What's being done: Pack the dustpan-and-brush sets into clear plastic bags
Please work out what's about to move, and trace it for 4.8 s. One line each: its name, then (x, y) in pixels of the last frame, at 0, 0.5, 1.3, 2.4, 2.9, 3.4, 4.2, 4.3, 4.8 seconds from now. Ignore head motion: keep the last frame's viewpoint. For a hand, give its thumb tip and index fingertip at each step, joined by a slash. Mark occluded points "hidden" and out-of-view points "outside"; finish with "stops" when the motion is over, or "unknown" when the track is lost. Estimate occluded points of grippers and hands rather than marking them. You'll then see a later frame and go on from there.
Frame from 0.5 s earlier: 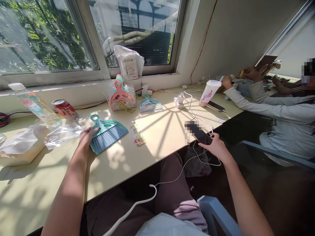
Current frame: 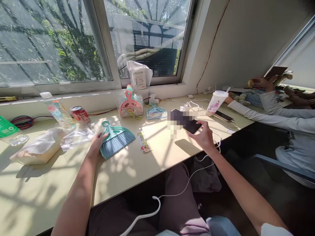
teal dustpan: (116, 138) (114, 140) (114, 138) (115, 134) (117, 136) (120, 133) (125, 128) (124, 126) (121, 127)
teal brush with blue bristles: (116, 140) (114, 141) (114, 138) (115, 135) (117, 138) (120, 134) (125, 127) (122, 125) (120, 125)
yellow printed label card: (144, 142) (144, 142) (144, 142) (144, 142) (144, 151) (135, 135) (129, 133) (128, 129) (127, 130)
black smartphone: (186, 122) (165, 89) (166, 101) stops
right hand: (189, 135)/(197, 128) (166, 97)/(171, 91) (165, 103)/(172, 102) (132, 138)/(132, 132) (141, 143)/(134, 136) (136, 127)/(139, 128) (139, 123)/(142, 118) (137, 124)/(139, 121) (130, 129)/(129, 126)

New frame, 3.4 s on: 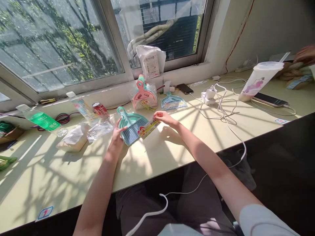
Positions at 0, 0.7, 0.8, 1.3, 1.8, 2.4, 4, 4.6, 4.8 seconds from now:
teal dustpan: (135, 126) (139, 120) (137, 118) (134, 119) (140, 120) (141, 119) (142, 120) (141, 119) (140, 117)
teal brush with blue bristles: (135, 126) (138, 120) (135, 118) (133, 118) (138, 119) (140, 118) (140, 119) (140, 118) (139, 116)
yellow printed label card: (149, 128) (142, 126) (141, 122) (140, 123) (144, 124) (145, 122) (145, 123) (144, 122) (144, 121)
clear plastic bag: (100, 129) (100, 129) (100, 129) (100, 129) (100, 129) (100, 130) (123, 115) (127, 114) (129, 111)
right hand: (150, 119)/(153, 120) (152, 115)/(156, 110) (150, 116)/(152, 113) (143, 122)/(143, 119) (147, 123)/(148, 119) (146, 123)/(150, 119) (145, 125)/(147, 121) stops

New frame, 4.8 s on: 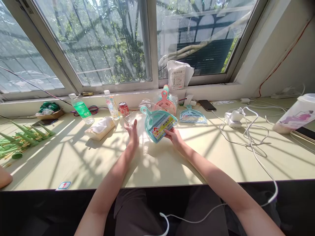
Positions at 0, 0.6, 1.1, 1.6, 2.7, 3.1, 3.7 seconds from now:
clear plastic bag: (152, 115) (155, 118) (158, 120) stops
left hand: (141, 119)/(135, 116) (148, 122)/(149, 116) (158, 126)/(154, 117) (159, 128)/(159, 124) (161, 133)/(161, 124) (156, 130)/(155, 126) (156, 128)/(155, 125)
right hand: (162, 129)/(164, 127) (160, 130)/(162, 128) (163, 129)/(165, 127) (165, 129)/(166, 127) (175, 121)/(175, 127) (168, 123)/(167, 124) (162, 128)/(163, 126)

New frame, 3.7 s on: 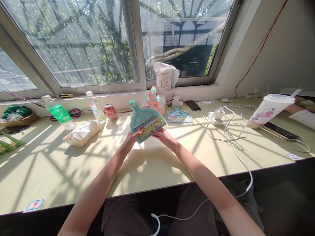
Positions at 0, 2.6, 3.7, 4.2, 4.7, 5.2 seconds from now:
teal dustpan: (146, 122) (151, 124) hidden hidden (178, 114) (177, 113)
teal brush with blue bristles: (145, 121) (151, 122) hidden hidden (178, 113) (177, 111)
yellow printed label card: (151, 128) (152, 129) hidden hidden (178, 118) (177, 118)
clear plastic bag: (146, 121) (151, 124) hidden hidden (178, 114) (178, 113)
left hand: (144, 131)/(144, 128) (141, 134)/(146, 132) (144, 136)/(143, 134) (142, 137)/(142, 136) stops
right hand: (150, 130)/(151, 128) (156, 130)/(159, 127) unknown

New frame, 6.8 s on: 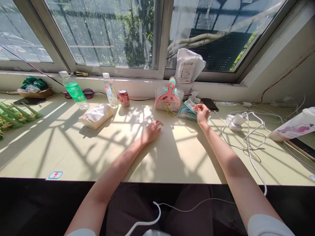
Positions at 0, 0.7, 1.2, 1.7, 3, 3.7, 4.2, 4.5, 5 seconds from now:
teal dustpan: (188, 113) (200, 113) (201, 111) (201, 111) stops
teal brush with blue bristles: (188, 111) (199, 112) (200, 110) (201, 110) stops
yellow printed label card: (192, 106) (200, 109) (195, 115) (197, 116) (205, 118) stops
clear plastic bag: (190, 108) (199, 111) (200, 111) (201, 112) (203, 113) stops
pink dustpan-and-brush set: (168, 100) (168, 100) (168, 100) (168, 100) (153, 131) (162, 136) (162, 134) (159, 135) (152, 127)
clear plastic bag: (168, 98) (168, 98) (168, 98) (168, 98) (154, 128) (164, 136) (163, 133) (161, 135) (154, 128)
yellow printed label card: (168, 108) (168, 108) hidden hidden hidden hidden hidden hidden (181, 128)
left hand: (159, 129)/(163, 127) (187, 118)/(187, 116) unknown
right hand: (198, 106)/(195, 107) (207, 109)/(204, 110) (193, 117)/(192, 117) (195, 118)/(197, 119) (164, 130)/(157, 130) (171, 124)/(169, 120) (175, 118)/(171, 117) (173, 122)/(168, 117) (176, 120)/(175, 116)

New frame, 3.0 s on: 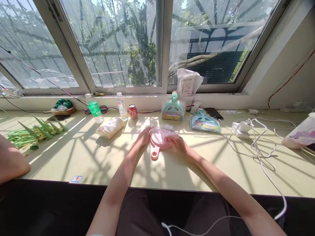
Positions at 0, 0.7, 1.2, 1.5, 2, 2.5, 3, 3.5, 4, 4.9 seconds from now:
pink dustpan-and-brush set: (160, 140) (169, 145) (168, 143) (166, 143) (158, 136) (153, 130) (164, 129) (166, 129) (171, 131) (171, 126)
clear plastic bag: (161, 138) (170, 144) (169, 142) (167, 143) (160, 137) (154, 130) (166, 130) (168, 130) (172, 132) (164, 129)
yellow printed label card: hidden hidden hidden hidden (183, 135) (187, 139) (191, 140) stops
left hand: (151, 134)/(154, 128) (164, 140)/(163, 127) unknown
right hand: (170, 138)/(163, 138) (176, 133)/(174, 129) (179, 127)/(176, 126) (177, 131)/(173, 127) (181, 129)/(179, 125) (180, 125)/(176, 130) (191, 121)/(187, 122) (177, 130)/(175, 133) (178, 132)/(181, 133) (181, 127)/(181, 125)

